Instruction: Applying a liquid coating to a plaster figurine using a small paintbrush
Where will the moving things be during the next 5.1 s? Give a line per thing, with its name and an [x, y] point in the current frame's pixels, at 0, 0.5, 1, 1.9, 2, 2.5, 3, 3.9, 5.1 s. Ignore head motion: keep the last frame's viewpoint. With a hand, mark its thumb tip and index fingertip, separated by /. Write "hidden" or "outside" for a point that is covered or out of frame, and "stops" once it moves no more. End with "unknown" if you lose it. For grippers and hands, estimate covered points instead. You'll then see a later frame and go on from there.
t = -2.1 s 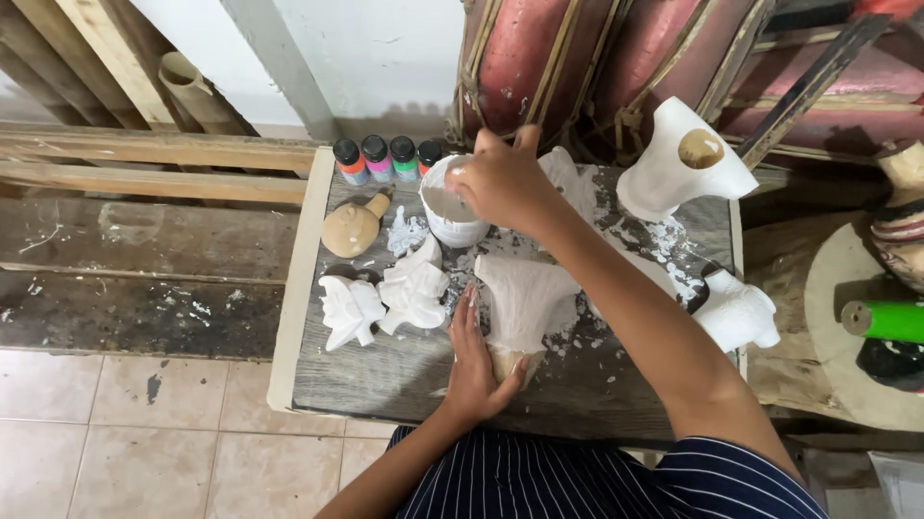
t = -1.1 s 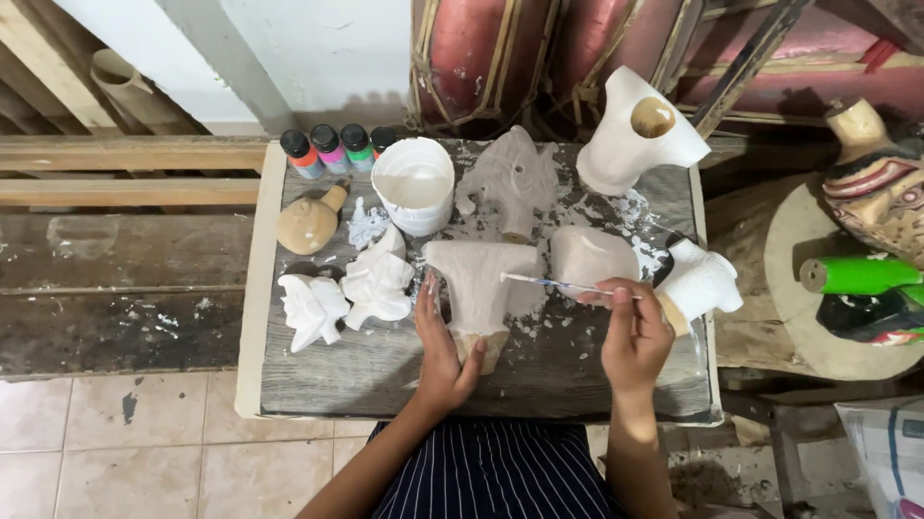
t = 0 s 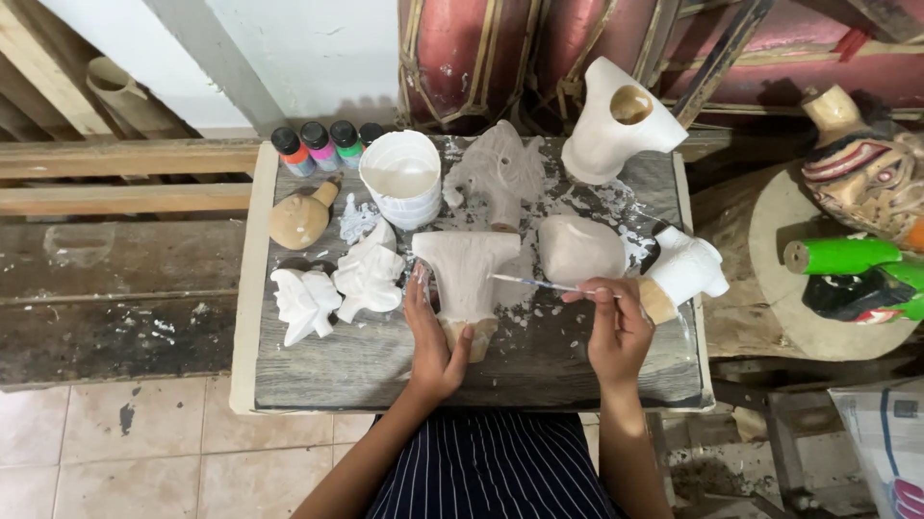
small thin paintbrush: [552, 285] [559, 256] [560, 267] [551, 274] [551, 274] [559, 284] [562, 281] [545, 254] [537, 248]
right hand: [607, 289]/[586, 295] [611, 270]/[590, 267] [614, 274]/[591, 276] [601, 284]/[575, 278] [601, 285]/[577, 278] [605, 290]/[584, 286] [613, 292]/[592, 288] [584, 266]/[566, 264] [593, 250]/[570, 255]

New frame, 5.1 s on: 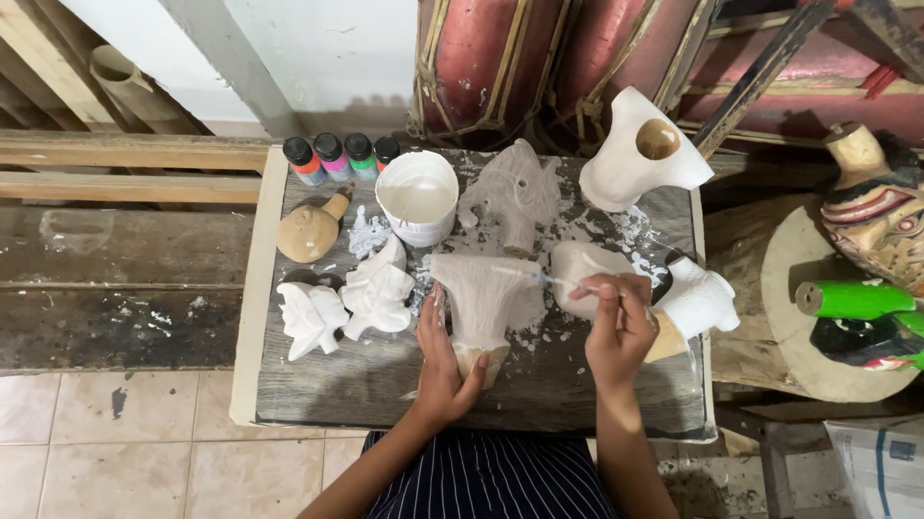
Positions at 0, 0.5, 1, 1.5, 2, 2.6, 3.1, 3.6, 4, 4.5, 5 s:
small thin paintbrush: [552, 280] [539, 276] [538, 274] [528, 268] [536, 330] [537, 333] [536, 319] [523, 335] [522, 325] [535, 303] [538, 332]
right hand: [609, 288]/[585, 289] [593, 279]/[568, 280] [586, 275]/[564, 277] [573, 275]/[547, 276] [577, 323]/[555, 330] [584, 332]/[559, 334] [585, 324]/[559, 326] [567, 324]/[542, 331] [562, 320]/[540, 324] [583, 309]/[559, 309] [587, 318]/[565, 328]

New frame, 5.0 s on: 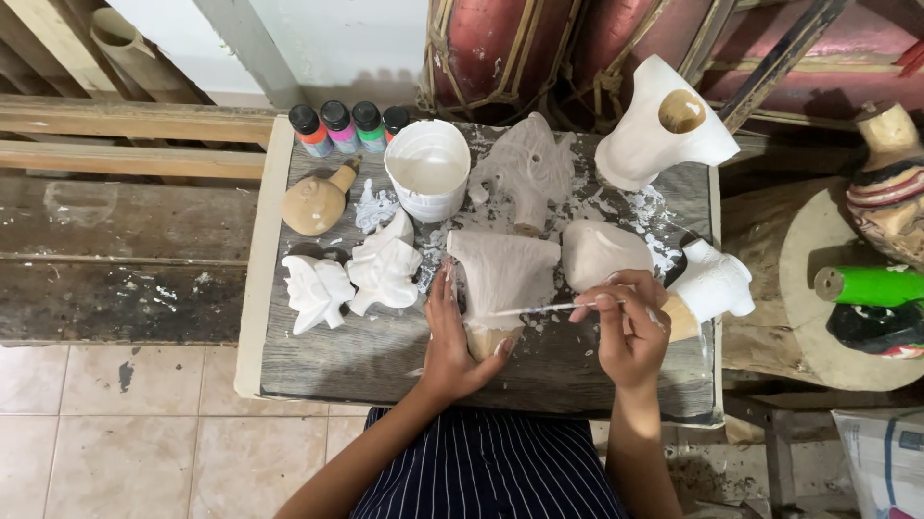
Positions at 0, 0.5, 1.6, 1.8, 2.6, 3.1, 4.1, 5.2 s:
small thin paintbrush: [550, 308] [550, 285] [550, 270] [545, 281] [551, 287] [565, 288] [589, 301] [591, 258]
right hand: [601, 294]/[578, 305] [600, 292]/[576, 292] [603, 283]/[573, 283] [588, 282]/[562, 287] [595, 277]/[572, 288] [626, 290]/[595, 295] [648, 293]/[620, 301] [652, 274]/[618, 274]

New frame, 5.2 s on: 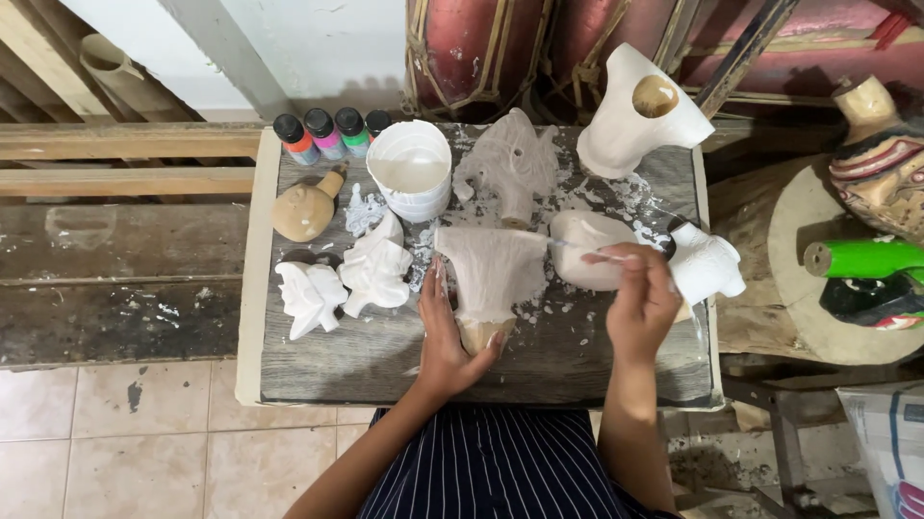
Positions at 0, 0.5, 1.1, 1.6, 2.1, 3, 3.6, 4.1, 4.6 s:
small thin paintbrush: [576, 247] [545, 286] [547, 284] [552, 242] [541, 272] [526, 287] [515, 261] [505, 232] [520, 223]
right hand: [636, 259]/[604, 261] [591, 269]/[568, 282] [597, 270]/[570, 279] [604, 258]/[578, 255] [584, 257]/[560, 267] [567, 267]/[548, 283] [563, 249]/[536, 257] [565, 241]/[537, 240] [585, 236]/[559, 236]

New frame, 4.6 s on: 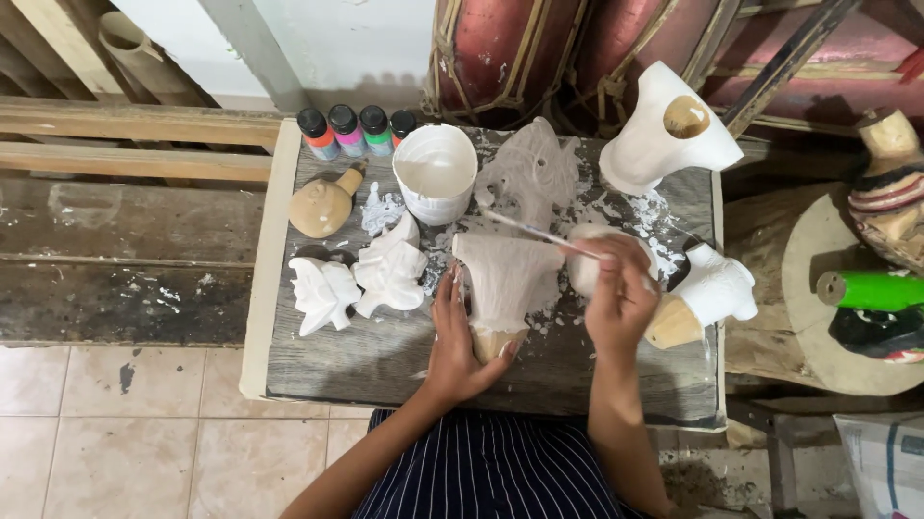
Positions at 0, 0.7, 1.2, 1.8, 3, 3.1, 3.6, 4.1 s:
small thin paintbrush: [544, 235] [557, 281] [578, 261] [556, 300] [572, 284] [607, 236] [615, 274] [581, 296]
right hand: [609, 253]/[582, 250] [612, 274]/[581, 285] [636, 264]/[603, 260] [603, 279]/[577, 289] [626, 270]/[595, 276] [671, 264]/[638, 257] [678, 270]/[637, 271] [636, 277]/[619, 284]

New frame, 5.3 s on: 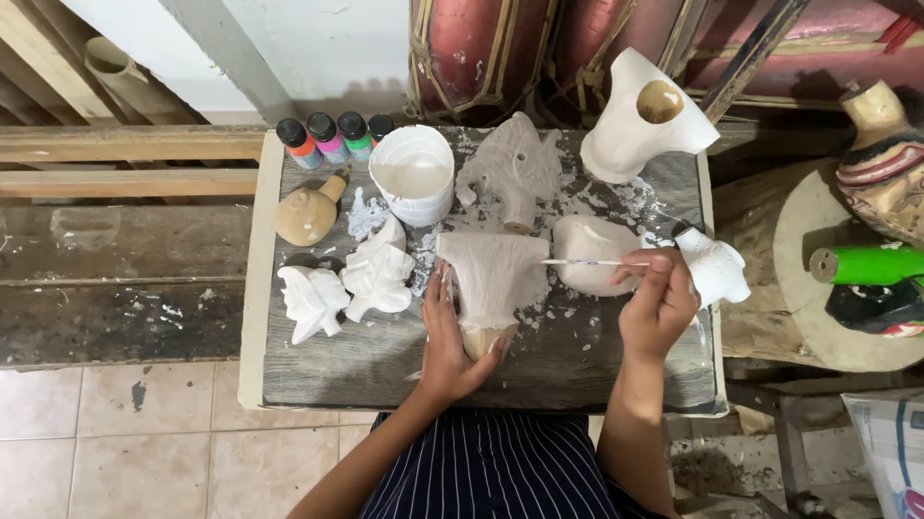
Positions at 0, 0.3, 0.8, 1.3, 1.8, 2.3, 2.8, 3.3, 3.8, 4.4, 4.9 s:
small thin paintbrush: [598, 262] [595, 263] [608, 247] [582, 282] [600, 249] [582, 236] [570, 279] [564, 283] [476, 171] [428, 153] [517, 181]
right hand: [665, 260]/[632, 267] [660, 257]/[627, 268] [681, 267]/[646, 264] [648, 267]/[614, 281] [658, 268]/[621, 263] [639, 264]/[606, 255] [631, 267]/[599, 278] [635, 268]/[595, 281] [528, 171]/[508, 165] [428, 158]/[430, 165] [606, 156]/[575, 166]

